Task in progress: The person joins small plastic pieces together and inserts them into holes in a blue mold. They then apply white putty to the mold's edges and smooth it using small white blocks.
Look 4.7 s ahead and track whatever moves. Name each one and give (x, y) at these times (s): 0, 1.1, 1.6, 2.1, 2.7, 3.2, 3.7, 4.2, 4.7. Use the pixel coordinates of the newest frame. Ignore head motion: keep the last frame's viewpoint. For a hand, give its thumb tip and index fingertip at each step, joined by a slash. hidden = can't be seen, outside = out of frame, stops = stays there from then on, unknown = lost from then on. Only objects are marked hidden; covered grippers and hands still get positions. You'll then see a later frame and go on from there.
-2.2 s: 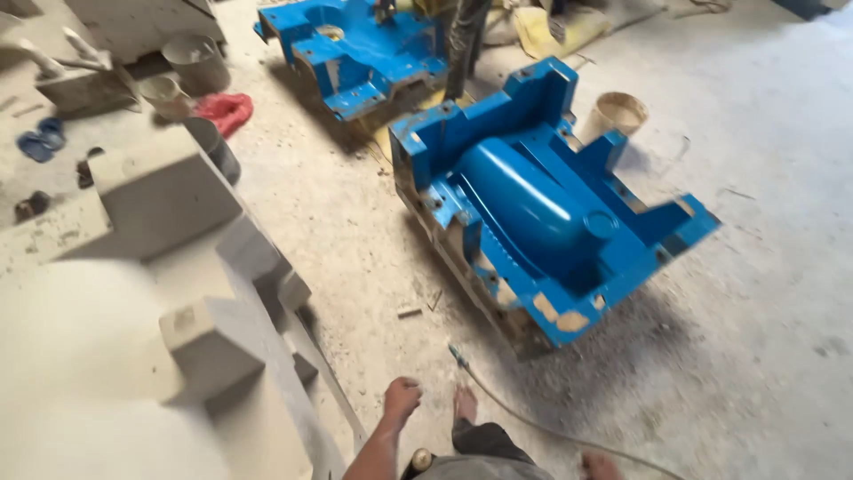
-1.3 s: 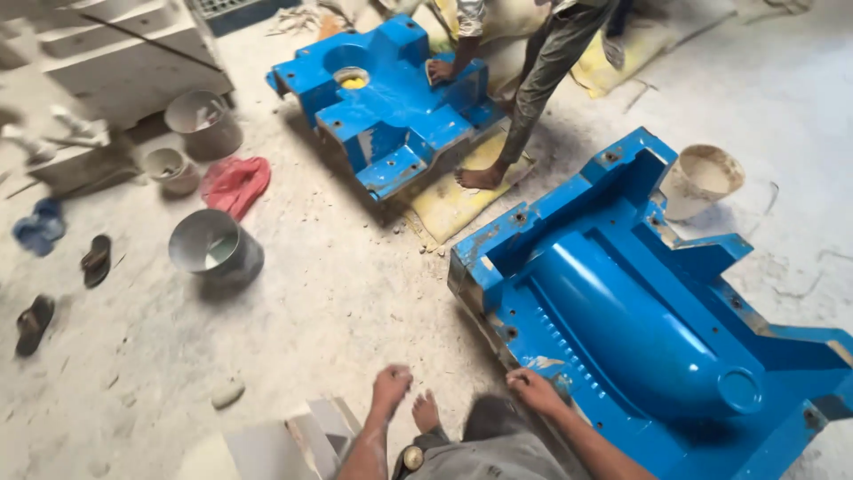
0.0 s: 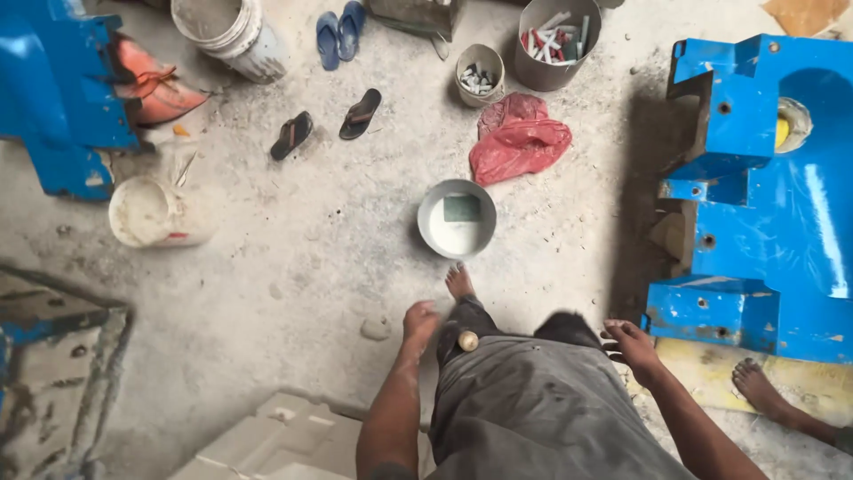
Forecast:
handful of small white plastic plugs: hidden hidden hidden hidden hidden (490, 78) (499, 119) (567, 208) (607, 379)
left hand: (438, 314)/(435, 301) (488, 87)/(491, 83) (491, 90)/(493, 90) (488, 94)/(494, 93) (491, 98)/(495, 97) (482, 76)/(488, 74) (497, 109)/(501, 111) (583, 187)/(590, 192) (647, 390)/(636, 375)
right hand: (610, 324)/(605, 324) (481, 156)/(477, 157) (452, 123)/(446, 125) (452, 125)/(446, 127) (456, 127)/(450, 128) (466, 126)/(461, 129) (497, 123)/(495, 126) (558, 227)/(558, 217) (602, 399)/(603, 387)

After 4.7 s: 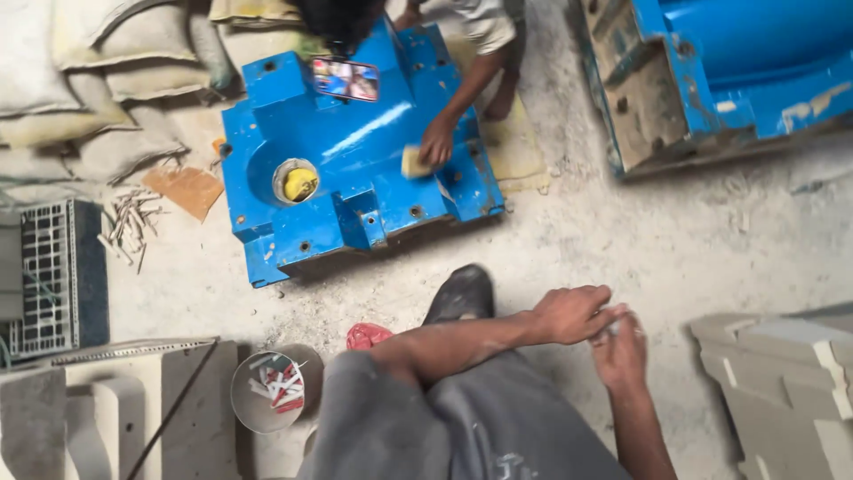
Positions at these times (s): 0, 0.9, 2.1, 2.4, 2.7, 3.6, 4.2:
handful of small white plastic plugs: (613, 324) hidden (827, 132) (839, 106) (831, 127) outside outside
small white plastic plug: hidden (770, 55) (727, 113) (720, 108) stops
left hand: (618, 313)/(599, 308) (791, 52)/(780, 54) (744, 112)/(733, 110) outside/(846, 90) (844, 66)/(836, 67) (840, 96)/(837, 93) outside
right hand: (626, 308)/(614, 309) (757, 128)/(744, 140) (835, 131)/(819, 132) (836, 123)/(819, 124) (836, 124)/(828, 131) outside outside

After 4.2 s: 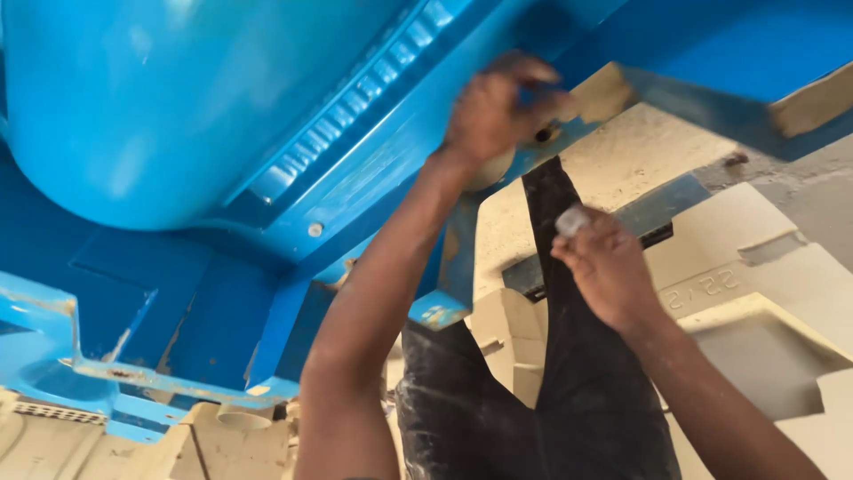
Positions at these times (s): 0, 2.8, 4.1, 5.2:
white wedge-shaped block: hidden hidden (564, 134) (570, 170)
white wedge-shaped block: hidden hidden (605, 154) (607, 196)
left hand: (564, 106)/(552, 88) outside (571, 234)/(567, 223) (567, 159)/(560, 162)
right hand: (579, 232)/(576, 216) (62, 51)/outside (652, 229)/(652, 224) (597, 187)/(578, 179)

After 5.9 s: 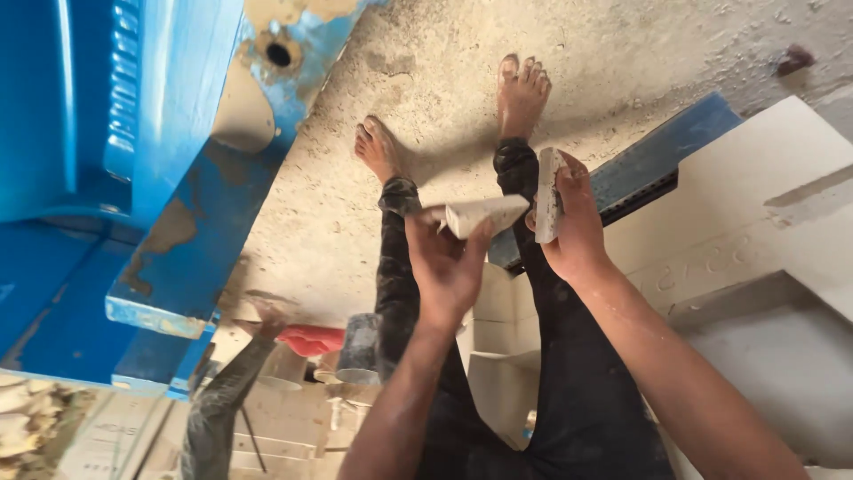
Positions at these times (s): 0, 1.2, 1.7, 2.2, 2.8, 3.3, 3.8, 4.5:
white wedge-shaped block: (484, 213) (379, 247) (372, 265) (384, 289) (361, 314) (319, 330) stops
white wedge-shaped block: (546, 195) (454, 254) (465, 250) (448, 291) (307, 347) (299, 315) (290, 318) (310, 296)
left hand: (487, 226)/(450, 208) (393, 254)/(366, 249) (386, 267)/(364, 265) (396, 294)/(377, 269) (341, 295)/(357, 272) (303, 316)/(315, 300) (311, 327)/(321, 313) (308, 326)/(320, 308)
right hand: (566, 172)/(558, 155) (490, 218)/(479, 202) (496, 218)/(484, 204) (466, 252)/(461, 238) (330, 315)/(326, 288) (311, 290)/(313, 270) (310, 300)/(310, 277) (323, 267)/(339, 262)

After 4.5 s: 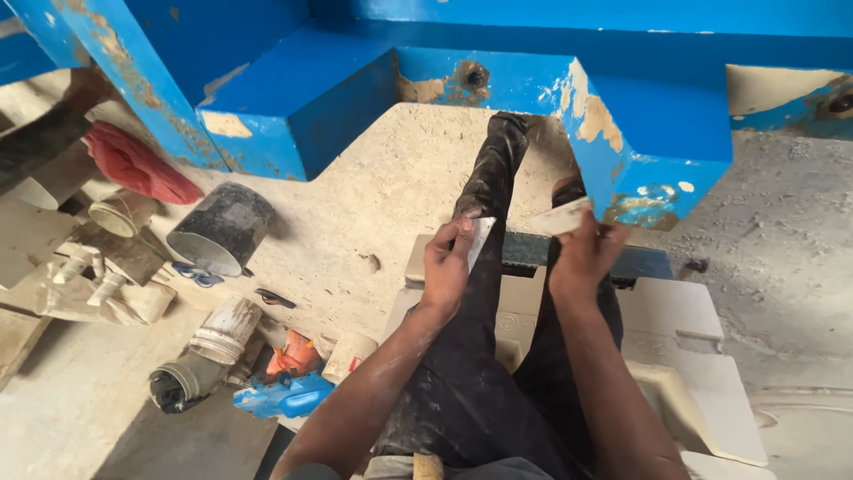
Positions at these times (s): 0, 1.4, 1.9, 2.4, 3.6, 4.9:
white wedge-shaped block: (478, 240) (386, 22) (331, 18) (331, 18) hidden hidden
white wedge-shaped block: (560, 217) (547, 241) (550, 233) (680, 315) hidden outside
left hand: (470, 224)/(479, 214) (378, 24)/(380, 1) (403, 60)/(397, 44) (691, 338)/(695, 296) outside outside
right hand: (589, 204)/(591, 208) (552, 223)/(553, 208) (554, 234)/(553, 229) (707, 322)/(663, 307) outside outside

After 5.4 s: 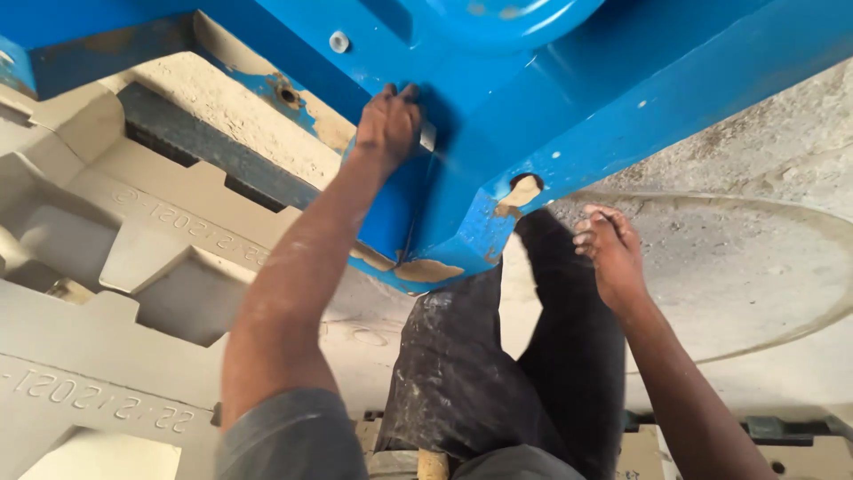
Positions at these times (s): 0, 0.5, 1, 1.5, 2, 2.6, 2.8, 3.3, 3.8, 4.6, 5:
white wedge-shaped block: (426, 136) (438, 113) (438, 113) hidden hidden hidden hidden hidden hidden hidden hidden
left hand: (407, 127)/(410, 122) (502, 118)/(501, 119) unknown
right hand: (597, 216)/(589, 210) (756, 217)/(737, 211) outside unknown

